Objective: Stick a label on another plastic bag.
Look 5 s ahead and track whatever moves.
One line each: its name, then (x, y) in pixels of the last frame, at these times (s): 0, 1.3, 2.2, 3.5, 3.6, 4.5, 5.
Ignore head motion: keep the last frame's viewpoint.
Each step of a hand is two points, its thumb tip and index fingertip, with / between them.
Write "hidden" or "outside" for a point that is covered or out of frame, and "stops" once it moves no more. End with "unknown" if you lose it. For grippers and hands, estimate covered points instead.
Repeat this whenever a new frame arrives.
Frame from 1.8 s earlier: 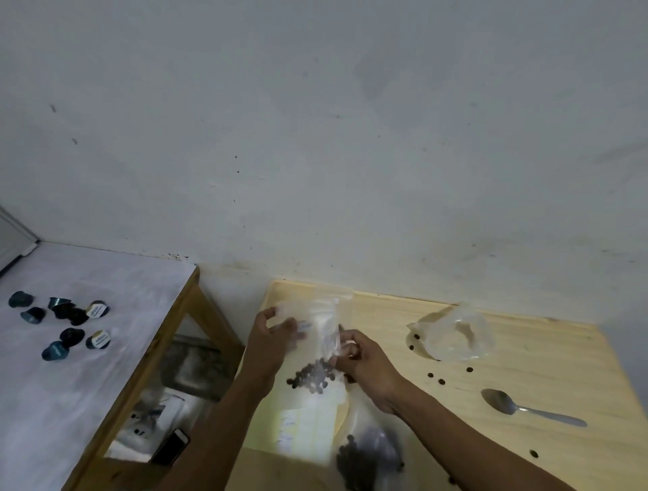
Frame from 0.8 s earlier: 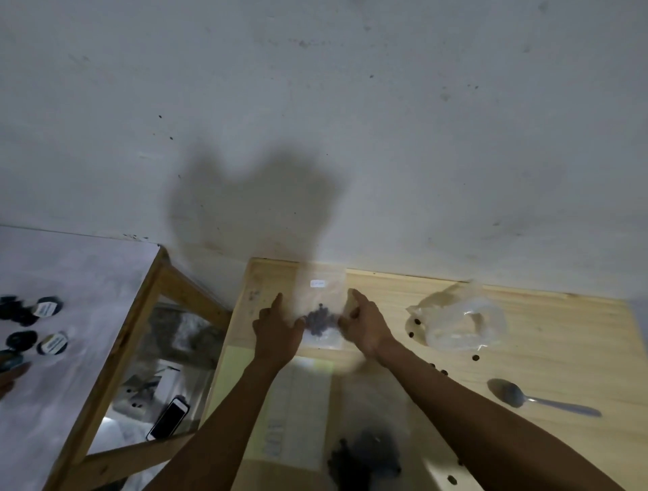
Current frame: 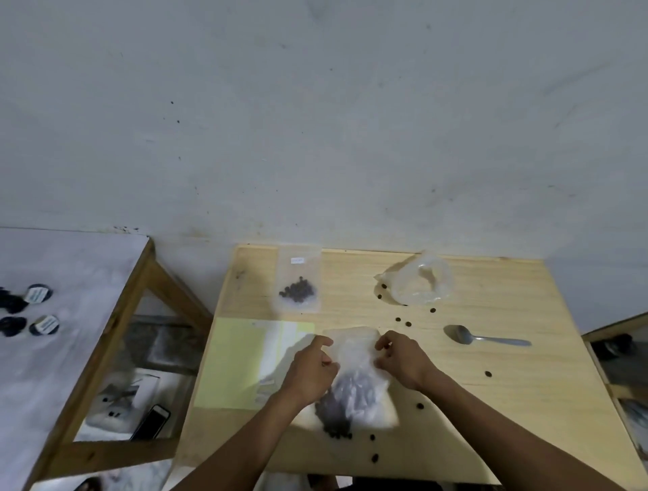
clear zip bag of seeds: (356, 377) (189, 410) (270, 309) (297, 299) (308, 291) (299, 273) (292, 276)
small white label: hidden hidden (270, 285) (306, 271) (308, 270) (298, 258) (296, 259)
left hand: (336, 363)/(333, 345) (149, 383)/(161, 389) (244, 276)/(251, 282) (283, 283)/(276, 275) (293, 292)/(284, 283) (283, 283)/(261, 270) (327, 348)/(321, 332)
right hand: (378, 362)/(378, 350) (263, 375)/(261, 385) (269, 283)/(277, 274) (321, 311)/(320, 292) (330, 301)/(330, 281) (323, 281)/(324, 261) (369, 338)/(375, 323)

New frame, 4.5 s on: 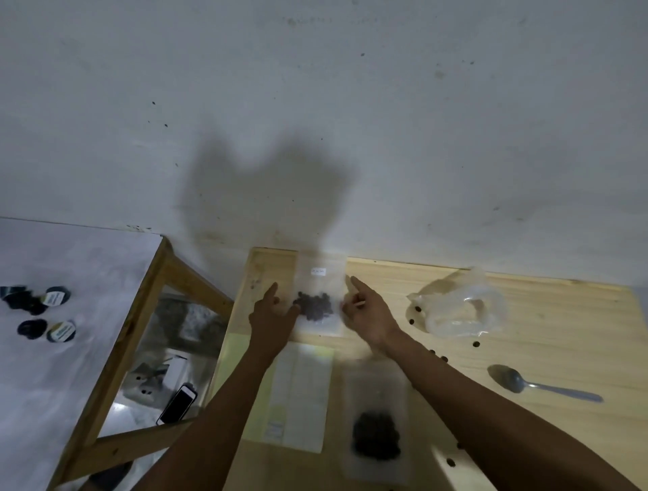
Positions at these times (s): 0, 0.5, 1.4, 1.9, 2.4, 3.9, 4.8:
clear zip bag of seeds: (376, 421) (375, 426) (271, 439) (160, 470) (184, 452) (252, 418) (314, 314)
small white label: hidden hidden hidden hidden (275, 389) (267, 356) (319, 289)
left hand: (300, 303)/(276, 283) (346, 386)/(340, 362) (252, 395)/(262, 396) (135, 433)/(153, 433) (162, 410)/(181, 410) (259, 350)/(264, 346) (300, 318)/(295, 305)
right hand: (345, 305)/(348, 279) (395, 377)/(403, 356) (321, 365)/(319, 370) (273, 420)/(269, 416) (281, 378)/(281, 386) (266, 355)/(301, 314) (338, 312)/(346, 288)

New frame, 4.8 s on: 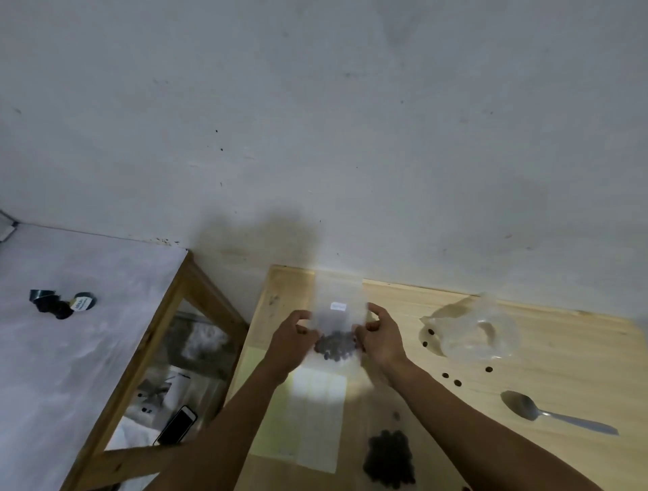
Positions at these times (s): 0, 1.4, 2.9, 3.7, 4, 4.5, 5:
clear zip bag of seeds: (337, 327) (332, 312) stops
clear zip bag of seeds: (389, 443) (386, 447) (210, 425) (304, 380) (312, 372) (316, 369) (342, 354)
small white label: (338, 306) (334, 290) stops
small white label: hidden hidden (276, 444) (297, 357) (309, 350) (310, 355) (341, 326)
left hand: (319, 334)/(314, 321) (373, 401)/(369, 371) (172, 415)/(187, 416) (276, 334)/(279, 338) (306, 348)/(295, 335) (302, 342)/(299, 336) (326, 347)/(318, 328)
right hand: (355, 330)/(363, 307) (413, 397)/(411, 390) (288, 422)/(290, 428) (306, 345)/(306, 344) (313, 341)/(320, 336) (314, 350)/(332, 327) (367, 364)/(368, 338)

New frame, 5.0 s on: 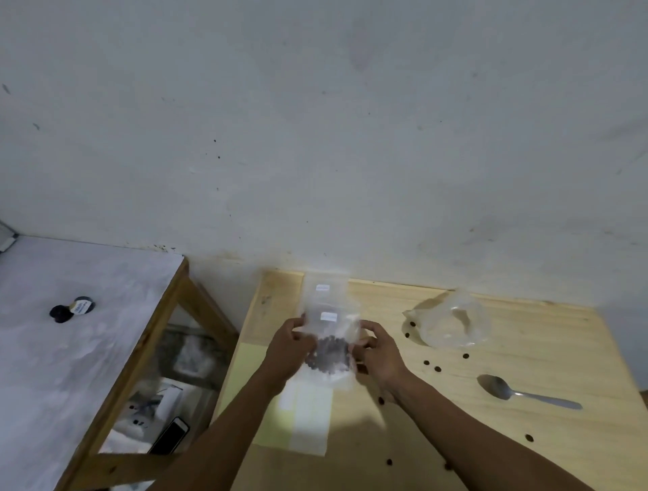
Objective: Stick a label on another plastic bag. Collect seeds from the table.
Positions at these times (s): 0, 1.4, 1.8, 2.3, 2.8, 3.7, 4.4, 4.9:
clear zip bag of seeds: (329, 342) (320, 306) stops
small white label: (328, 316) (320, 286) stops
handful of dark seeds: hidden hidden hidden hidden hidden (480, 453) (478, 459) (476, 436)
left hand: (315, 336)/(307, 320) (343, 352)/(342, 323) (366, 403)/(365, 369) (371, 413)/(364, 381) (373, 412)/(369, 374) stops
right hand: (352, 351)/(354, 327) (371, 375)/(372, 363) (386, 398)/(386, 406) (391, 458)/(385, 457) (391, 472)/(382, 471) (457, 450)/(460, 449) (443, 464)/(456, 443) (458, 457)/(450, 458)

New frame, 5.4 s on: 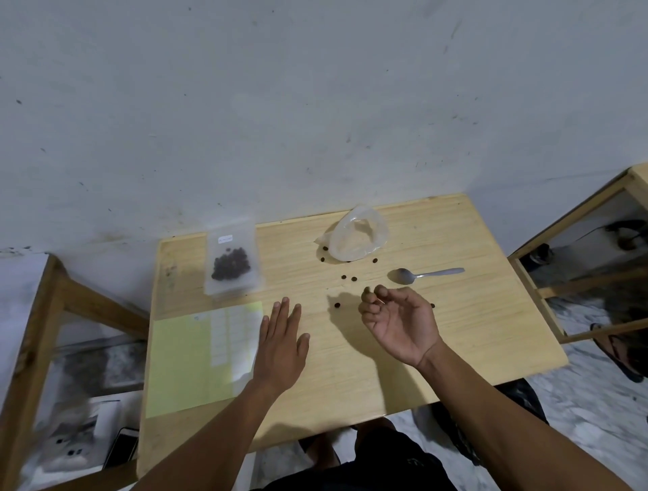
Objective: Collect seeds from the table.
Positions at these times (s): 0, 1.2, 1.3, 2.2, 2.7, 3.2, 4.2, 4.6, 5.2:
handful of dark seeds: (379, 293) (358, 299) (356, 300) (341, 291) (332, 287) (318, 277) (292, 259) (339, 257) hidden
left hand: (304, 332)/(296, 306) (304, 333)/(296, 304) (304, 332)/(296, 305) (303, 346)/(298, 313) (303, 345)/(297, 312) (300, 336)/(299, 304) (296, 335)/(298, 307) (294, 328)/(298, 304) (377, 342)/(378, 312)
right hand: (383, 293)/(381, 295) (345, 304)/(344, 310) (350, 301)/(349, 302) (343, 277)/(337, 282) (325, 279)/(318, 277) (310, 278)/(311, 280) (282, 259)/(286, 269) (333, 248)/(321, 250) (456, 321)/(448, 314)

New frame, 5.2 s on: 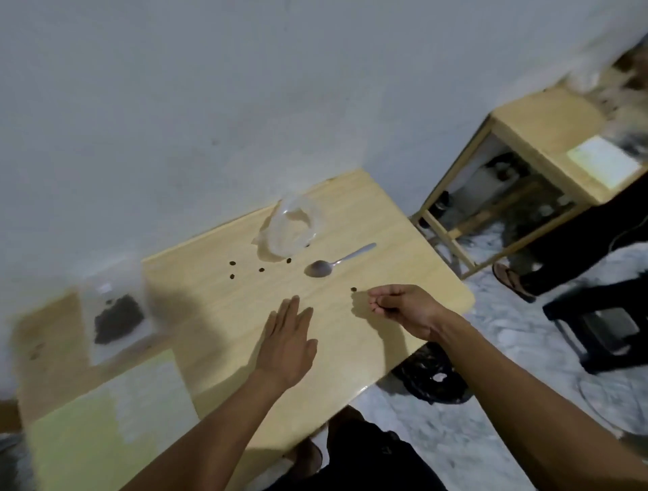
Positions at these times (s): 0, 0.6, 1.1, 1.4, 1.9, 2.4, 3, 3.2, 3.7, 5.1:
left hand: (311, 346)/(306, 313) (335, 343)/(332, 315) (339, 342)/(333, 314) (316, 337)/(298, 308) (300, 335)/(276, 301) (296, 335)/(276, 300) (295, 338)/(276, 300) (295, 337)/(277, 300) (293, 337)/(277, 301) (278, 349)/(272, 312)
right hand: (378, 302)/(369, 298) (493, 364)/(486, 363) (501, 313)/(491, 314) (438, 268)/(434, 261) (353, 292)/(350, 296) (303, 265)/(296, 267) (301, 251)/(297, 251) (294, 255)/(286, 260) (282, 259)/(285, 263) (262, 264)/(265, 271)

